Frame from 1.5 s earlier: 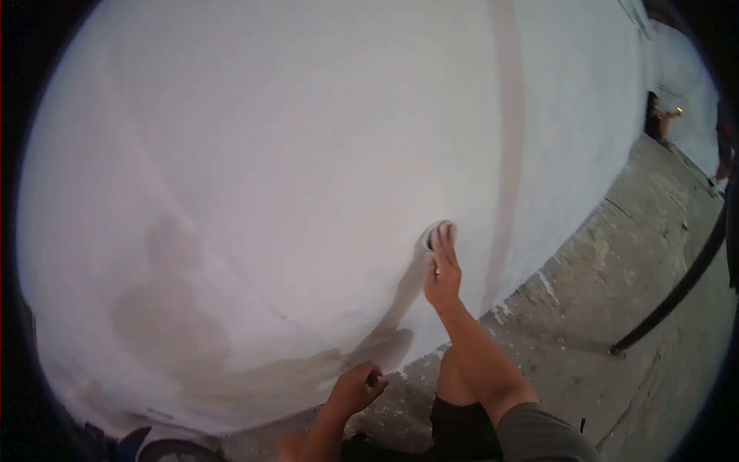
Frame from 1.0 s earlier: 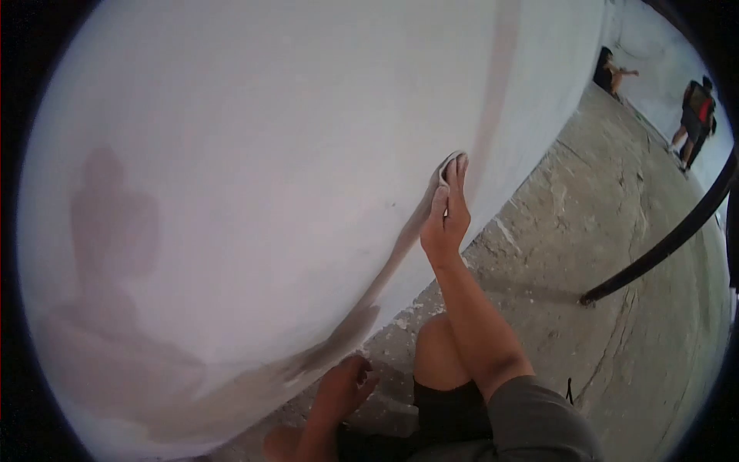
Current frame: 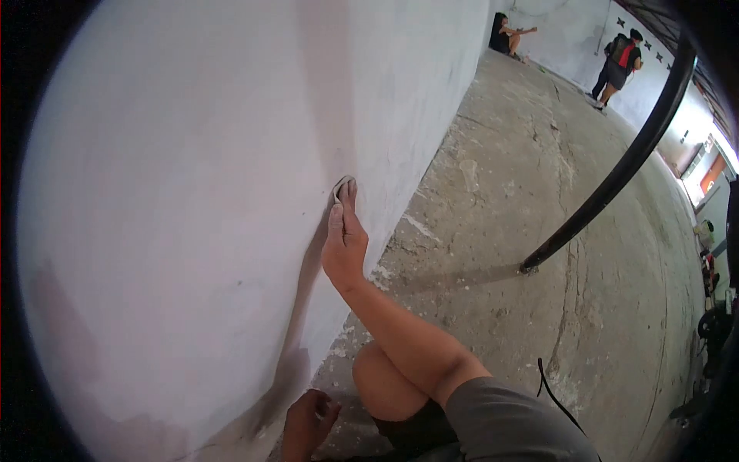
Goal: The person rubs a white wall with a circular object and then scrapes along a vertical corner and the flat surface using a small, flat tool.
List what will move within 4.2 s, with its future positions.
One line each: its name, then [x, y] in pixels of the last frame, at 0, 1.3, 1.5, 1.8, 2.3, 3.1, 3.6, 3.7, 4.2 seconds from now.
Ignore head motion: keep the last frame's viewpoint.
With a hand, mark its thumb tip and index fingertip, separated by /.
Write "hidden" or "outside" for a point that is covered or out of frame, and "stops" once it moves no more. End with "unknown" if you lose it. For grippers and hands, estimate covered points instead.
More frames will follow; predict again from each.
folded piece of sandpaper: [342, 189] [348, 252] [355, 239] [361, 234] [375, 222] [342, 230] [294, 271] [293, 269] [342, 228]
left hand: [340, 411]/[326, 403] [306, 441]/[296, 429] [318, 429]/[311, 418] [328, 421]/[319, 409] [332, 404]/[329, 395] [335, 440]/[334, 434] outside outside [319, 448]/[309, 437]
right hand: [334, 209]/[343, 186] [335, 235]/[330, 228] [350, 227]/[346, 227] [357, 218]/[351, 219] [376, 223]/[374, 222] [349, 230]/[342, 225] [288, 277]/[286, 254] [289, 274]/[291, 249] [343, 224]/[344, 214]

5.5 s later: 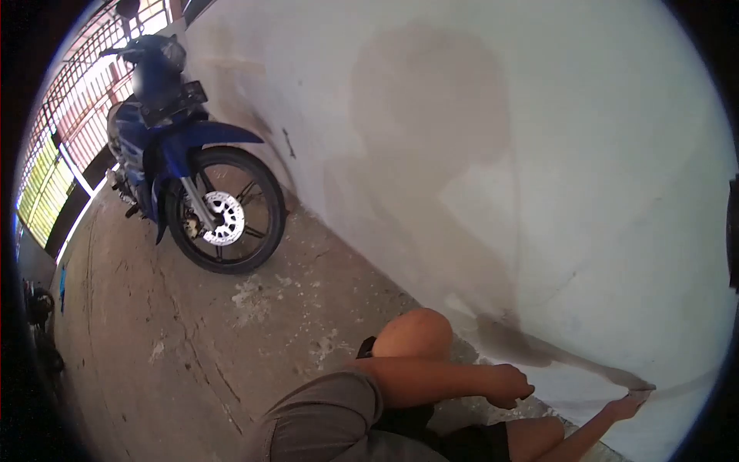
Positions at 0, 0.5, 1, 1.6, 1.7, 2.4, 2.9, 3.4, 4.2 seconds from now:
folded piece of sandpaper: [641, 394] hidden hidden [634, 395] [638, 396] [653, 390] [659, 387] [642, 383] [617, 402]
left hand: [509, 406]/[517, 395] [503, 403]/[510, 392] [510, 400]/[514, 392] [514, 404]/[520, 392] [517, 407]/[522, 395] [526, 398]/[533, 386] [524, 411]/[532, 400] [511, 412]/[521, 399] [513, 392]/[519, 378]
right hand: [638, 391]/[645, 393] [643, 387]/[640, 376] [638, 381]/[635, 375] [636, 394]/[636, 393] [638, 395]/[640, 393] [648, 390]/[652, 390] [654, 391]/[660, 386] [639, 380]/[647, 381] [619, 393]/[618, 395]

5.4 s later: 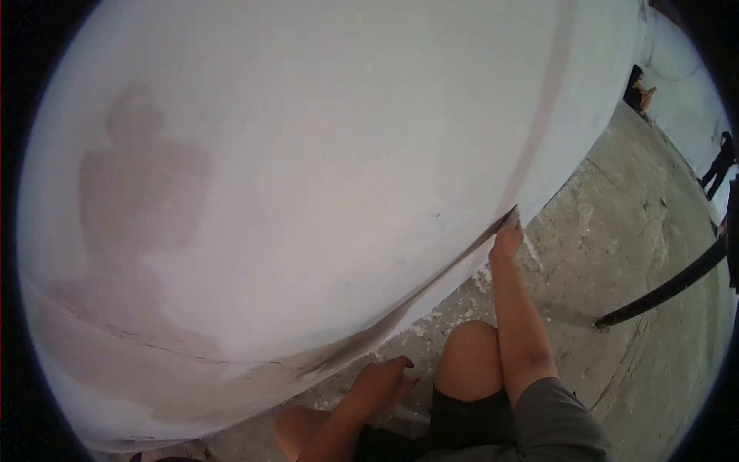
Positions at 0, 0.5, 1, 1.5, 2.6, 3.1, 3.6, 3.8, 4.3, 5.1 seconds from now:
folded piece of sandpaper: [512, 216] [494, 224] [479, 229] [503, 204] [463, 237] [482, 224] [499, 210] [498, 208] [491, 214] [476, 218]
left hand: [417, 380]/[408, 367] [396, 414]/[388, 397] [393, 427]/[385, 410] [405, 411]/[397, 395] [370, 415]/[370, 410] [378, 397]/[376, 393] [404, 383]/[405, 380] [403, 382]/[404, 378] [411, 383]/[407, 381] [402, 394]/[394, 391]
right hand: [515, 213]/[509, 210] [499, 222]/[492, 217] [485, 228]/[480, 218] [500, 210]/[505, 197] [460, 240]/[468, 214] [477, 226]/[478, 209] [501, 215]/[500, 202] [501, 214]/[496, 205] [496, 219]/[487, 208] [471, 229]/[475, 211]

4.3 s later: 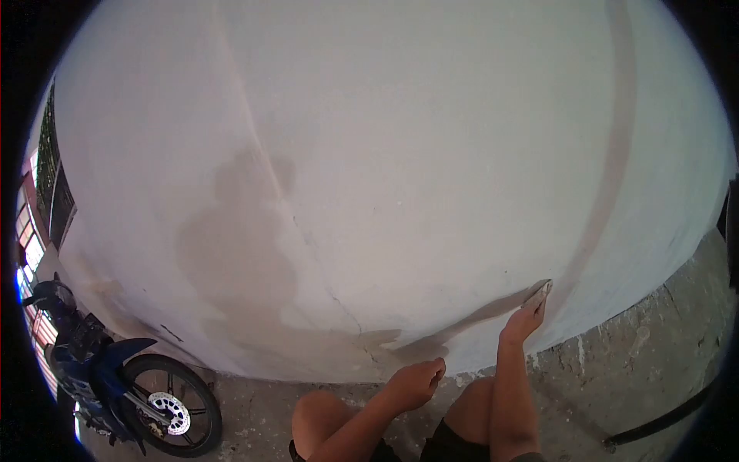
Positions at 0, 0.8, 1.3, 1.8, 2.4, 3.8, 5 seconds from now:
folded piece of sandpaper: [542, 291] [531, 290] [542, 293] [567, 282] [567, 290] [457, 273] [551, 310]
left hand: [438, 377]/[436, 374] [426, 387]/[423, 382] [412, 381]/[409, 377] [428, 389]/[424, 379] [441, 393]/[436, 383] [403, 406]/[399, 392] [429, 403]/[424, 394]
right hand: [542, 294]/[542, 287] [524, 295]/[532, 287] [538, 296]/[546, 291] [562, 288]/[570, 280] [568, 290]/[567, 287] [442, 289]/[446, 268] [550, 308]/[550, 308]

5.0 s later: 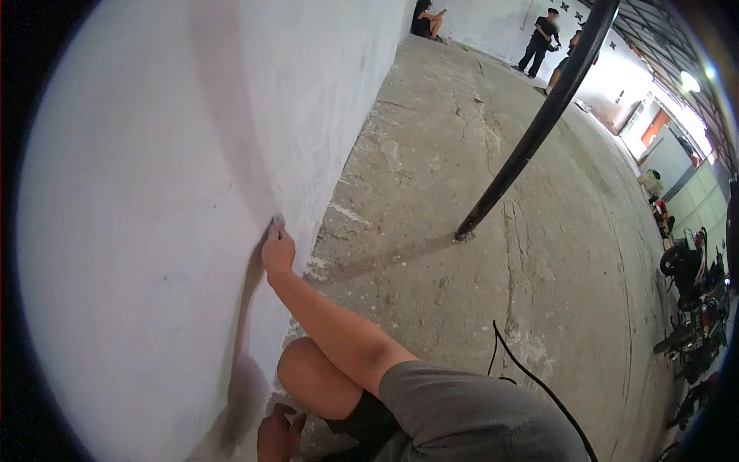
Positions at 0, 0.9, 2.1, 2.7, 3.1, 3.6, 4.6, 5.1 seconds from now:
folded piece of sandpaper: [277, 223] [141, 375] [235, 246] [240, 251] [279, 254] [281, 227] [227, 228] [210, 254]
left hand: [304, 420]/[290, 418] [302, 457]/[286, 453] [297, 450]/[283, 447] [296, 452]/[283, 450] [295, 438]/[282, 435] [292, 424]/[279, 421] [299, 447]/[284, 445] [295, 453]/[281, 451]
right hand: [273, 223]/[274, 222] [167, 399]/[137, 388] [231, 261]/[238, 243] [232, 264]/[237, 245] [280, 248]/[274, 255] [277, 225]/[276, 223] [223, 249]/[227, 225] [207, 269]/[207, 242]

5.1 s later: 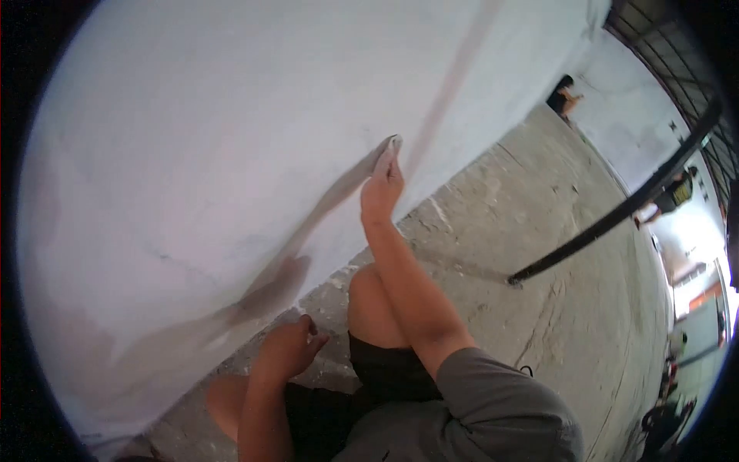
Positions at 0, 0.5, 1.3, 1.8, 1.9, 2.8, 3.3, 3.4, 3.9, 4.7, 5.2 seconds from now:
folded piece of sandpaper: [393, 146] [379, 158] [252, 255] [233, 269] [236, 270] [372, 146] [414, 180] [420, 176] [417, 184] [355, 207] [379, 193]
left hand: [323, 339]/[306, 334] [326, 330]/[310, 324] [332, 330]/[324, 325] [337, 326]/[321, 317] [338, 327]/[322, 318] [328, 316]/[310, 317] [331, 323]/[314, 323] [332, 320]/[315, 323] [335, 316]/[319, 316] [313, 358]/[295, 350] [312, 350]/[296, 343]
right hand: [390, 151]/[390, 139] [362, 190]/[371, 167] [264, 272]/[247, 270] [250, 287]/[226, 288] [254, 289]/[228, 289] [366, 169]/[356, 154] [410, 180]/[416, 174] [416, 179]/[420, 175] [416, 183]/[413, 185] [362, 193]/[351, 193] [371, 190]/[360, 193]

